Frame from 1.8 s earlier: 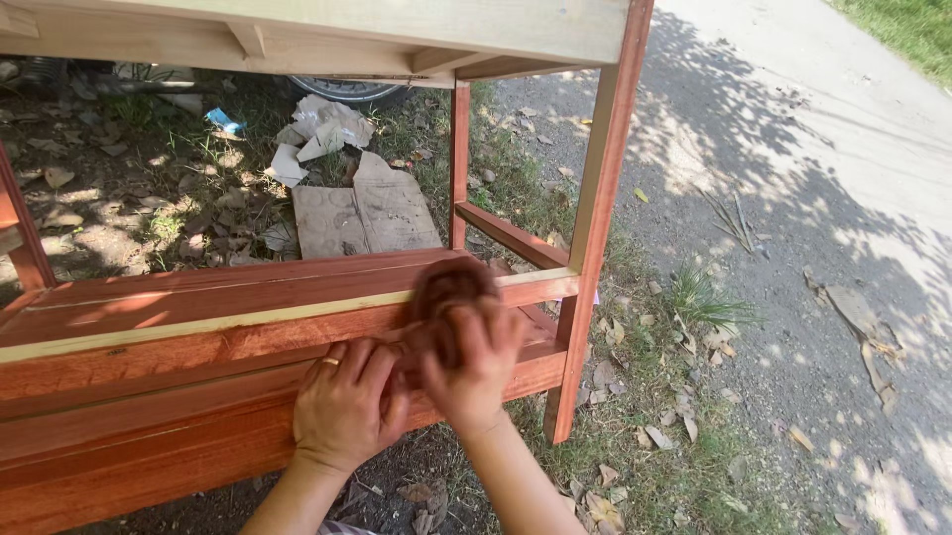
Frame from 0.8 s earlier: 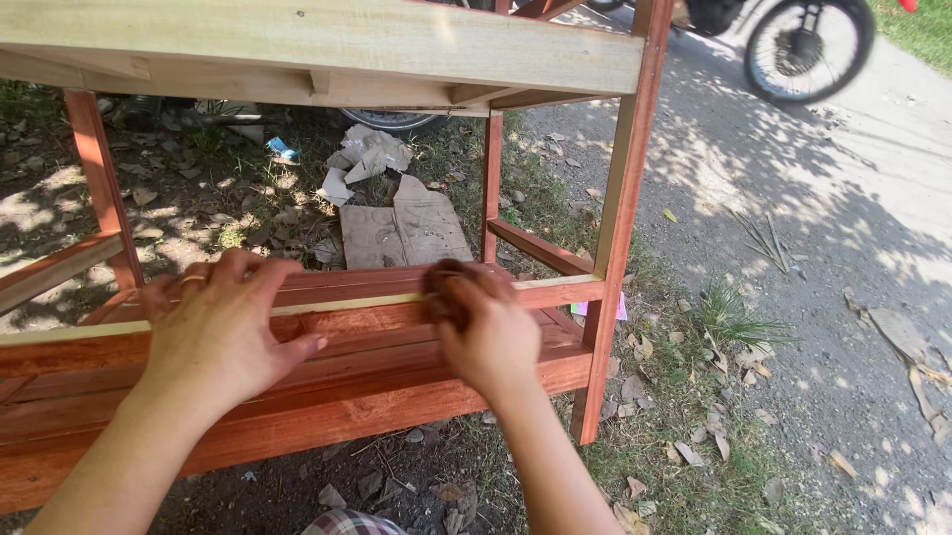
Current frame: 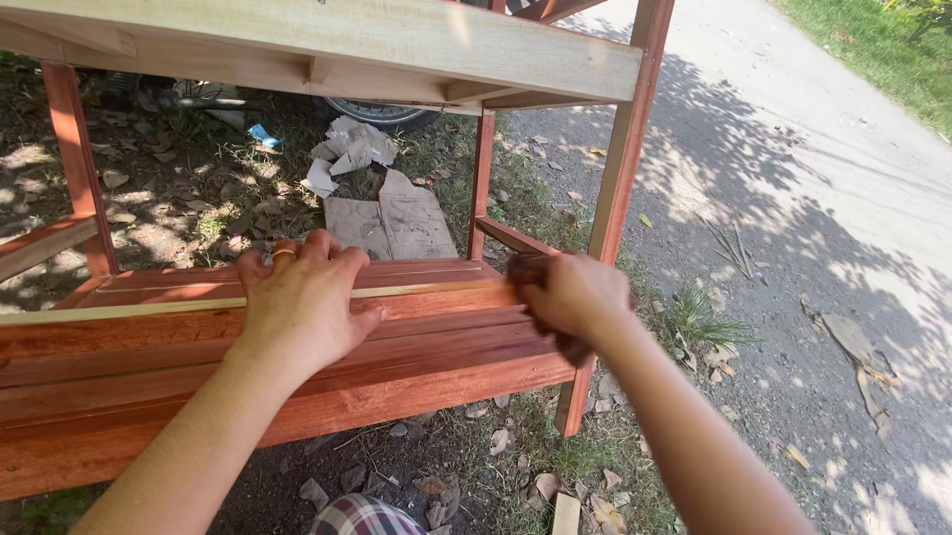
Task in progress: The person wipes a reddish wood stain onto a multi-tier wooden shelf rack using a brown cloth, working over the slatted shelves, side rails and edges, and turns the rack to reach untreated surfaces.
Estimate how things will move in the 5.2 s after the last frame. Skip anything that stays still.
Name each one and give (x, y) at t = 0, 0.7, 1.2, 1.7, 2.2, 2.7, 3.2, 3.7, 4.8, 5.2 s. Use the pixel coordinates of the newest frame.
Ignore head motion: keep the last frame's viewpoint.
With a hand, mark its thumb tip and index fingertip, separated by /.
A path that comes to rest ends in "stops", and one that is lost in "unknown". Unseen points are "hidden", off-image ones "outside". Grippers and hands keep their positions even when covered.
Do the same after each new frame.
brown cloth: (535, 285) (237, 296) (481, 285) (220, 274) (292, 278) (176, 266) outside outside outside (36, 256)
left hand: (382, 324)/(356, 265) (104, 248)/(110, 205) outside/(40, 170) outside outside outside outside outside outside outside
right hand: (518, 287)/(542, 306) (220, 305)/(253, 314) (469, 280)/(480, 283) (225, 289)/(217, 269) (315, 303)/(288, 277) (201, 293)/(196, 278) outside outside outside outside

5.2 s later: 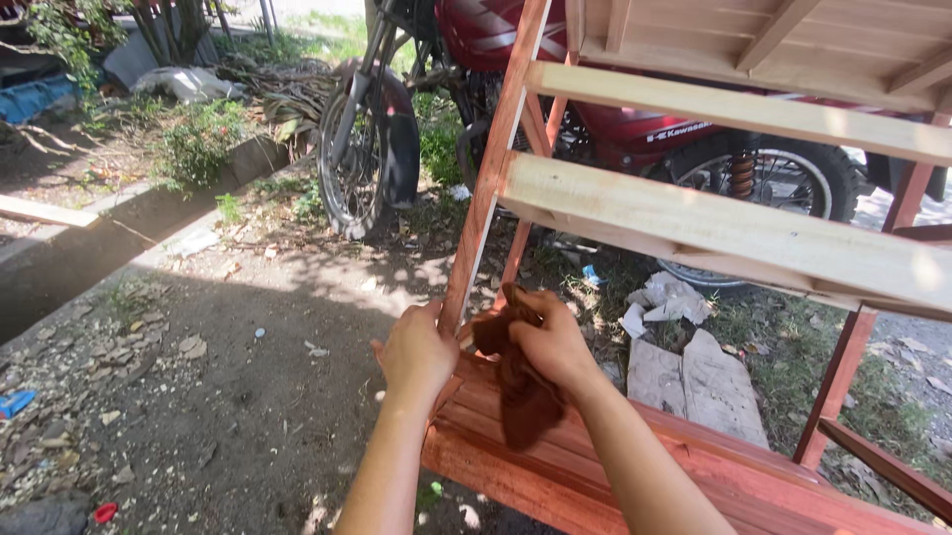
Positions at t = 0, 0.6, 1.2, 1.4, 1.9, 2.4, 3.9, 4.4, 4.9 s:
brown cloth: (521, 374) (473, 289) (463, 329) (458, 339) (458, 324) (482, 234) (492, 303) (474, 315) (487, 318)
left hand: (442, 331)/(440, 302) (485, 321)/(456, 257) (467, 347)/(448, 293) (457, 359)/(442, 302) (445, 336)/(438, 300) (445, 288)/(445, 265) (433, 300)/(437, 268) (418, 294)/(426, 261) (426, 302)/(437, 269)
right hand: (505, 330)/(501, 298) (466, 236)/(480, 221) (453, 276)/(469, 267) (454, 287)/(462, 287) (448, 303)/(471, 281) (516, 207)/(521, 206) (488, 263)/(497, 253) (472, 341)/(473, 329) (485, 283)/(488, 277)

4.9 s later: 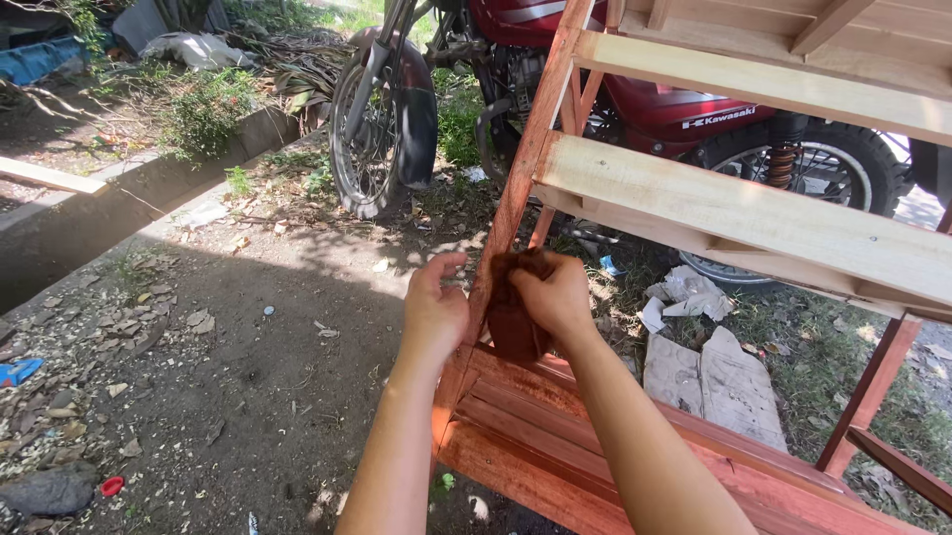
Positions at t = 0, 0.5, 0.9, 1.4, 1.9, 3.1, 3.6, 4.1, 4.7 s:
brown cloth: (513, 312) (520, 312) (496, 323) (501, 302) (502, 323) (503, 325) (496, 324) (493, 327) (512, 331)
left hand: (448, 292)/(461, 257) (453, 304)/(464, 269) (461, 297)/(473, 265) (462, 295)/(457, 272) (475, 292)/(465, 279) (482, 297)/(471, 294) (480, 297)/(469, 292) (481, 297)/(470, 293) (473, 304)/(471, 284)
right hand: (513, 275)/(515, 268) (512, 281)/(520, 262) (489, 331)/(502, 323) (500, 307)/(516, 295) (496, 301)/(504, 292) (500, 294)/(505, 284) (495, 309)/(502, 299) (494, 313)/(499, 303) (508, 302)/(522, 299)

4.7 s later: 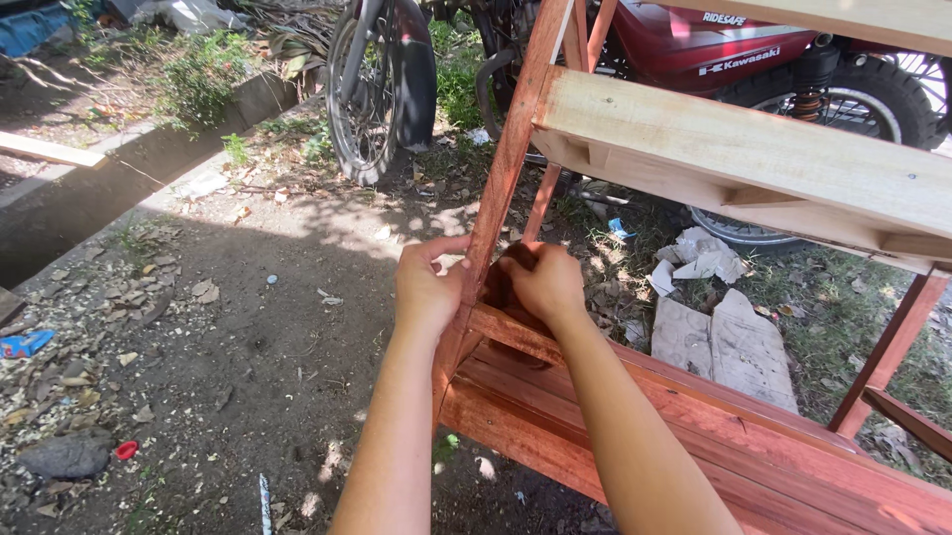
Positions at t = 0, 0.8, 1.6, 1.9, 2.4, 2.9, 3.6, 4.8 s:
brown cloth: (510, 291) (419, 295) (459, 307) (423, 222) (392, 324) (399, 335) (405, 327) (434, 334)
left hand: (468, 262)/(465, 241) (386, 268)/(352, 269) (429, 276)/(418, 226) (453, 338)/(430, 265) (362, 288)/(371, 273) (373, 298)/(387, 281) (379, 291)/(389, 272) (410, 286)/(421, 269)
right hand: (505, 260)/(520, 258) (493, 305)/(480, 296) (475, 267)/(544, 192) (399, 175)/(507, 75) (435, 326)/(471, 312) (443, 311)/(466, 303) (440, 300)/(469, 293) (470, 325)/(470, 306)

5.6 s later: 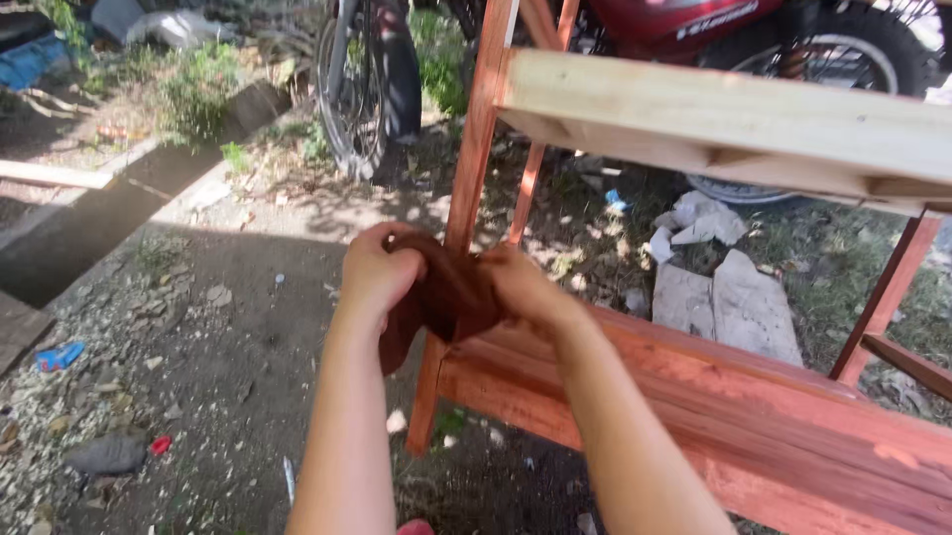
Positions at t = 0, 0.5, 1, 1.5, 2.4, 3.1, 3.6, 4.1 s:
brown cloth: (440, 294) (395, 356) (395, 370) (389, 248) (418, 323) (534, 318) outside outside
left hand: (412, 263)/(415, 238) (379, 327)/(399, 304) (379, 347)/(396, 314) (359, 246)/(345, 208) (416, 228)/(419, 222) (514, 212)/(512, 197) (815, 391)/(822, 369) (940, 415)/(878, 384)
right hand: (474, 276)/(463, 278) (445, 370)/(473, 337) (431, 358)/(438, 345) (447, 212)/(481, 168) (412, 375)/(400, 357) (543, 351)/(538, 314) outside outside

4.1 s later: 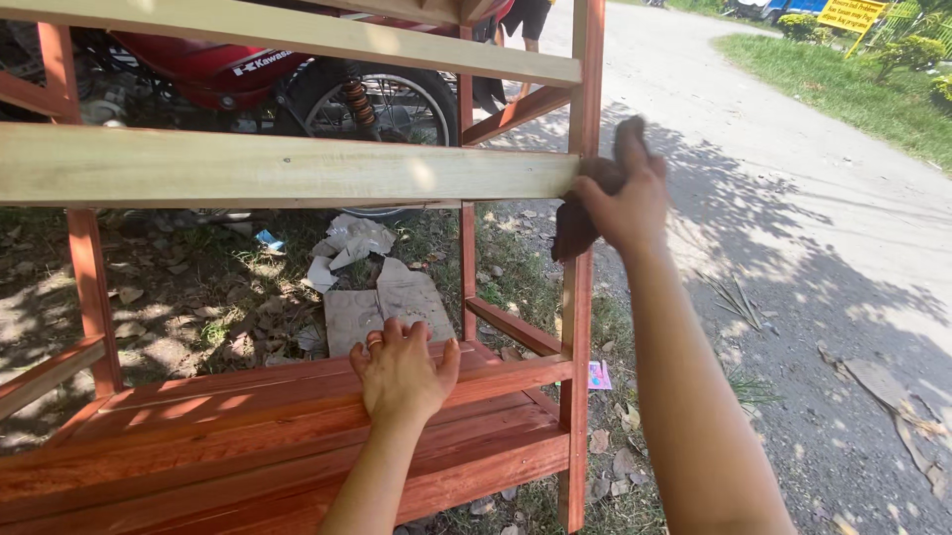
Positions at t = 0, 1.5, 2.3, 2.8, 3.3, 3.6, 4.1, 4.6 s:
brown cloth: (586, 208) (545, 249) (556, 255) (572, 278) (577, 287) (580, 273) (588, 270) (592, 400)
left hand: (447, 348)/(420, 341) (443, 360)/(419, 350) (450, 368)/(424, 344) (522, 353)/(502, 313) (526, 347)/(499, 313) (526, 343)/(498, 309) (526, 343)/(498, 313) (514, 344)/(496, 310)
right hand: (580, 189)/(625, 137) (541, 283)/(531, 254) (555, 279)/(564, 225) (573, 275)/(568, 223) (583, 282)/(574, 222) (580, 270)/(568, 210) (583, 267)/(568, 218) (568, 376)/(551, 331)

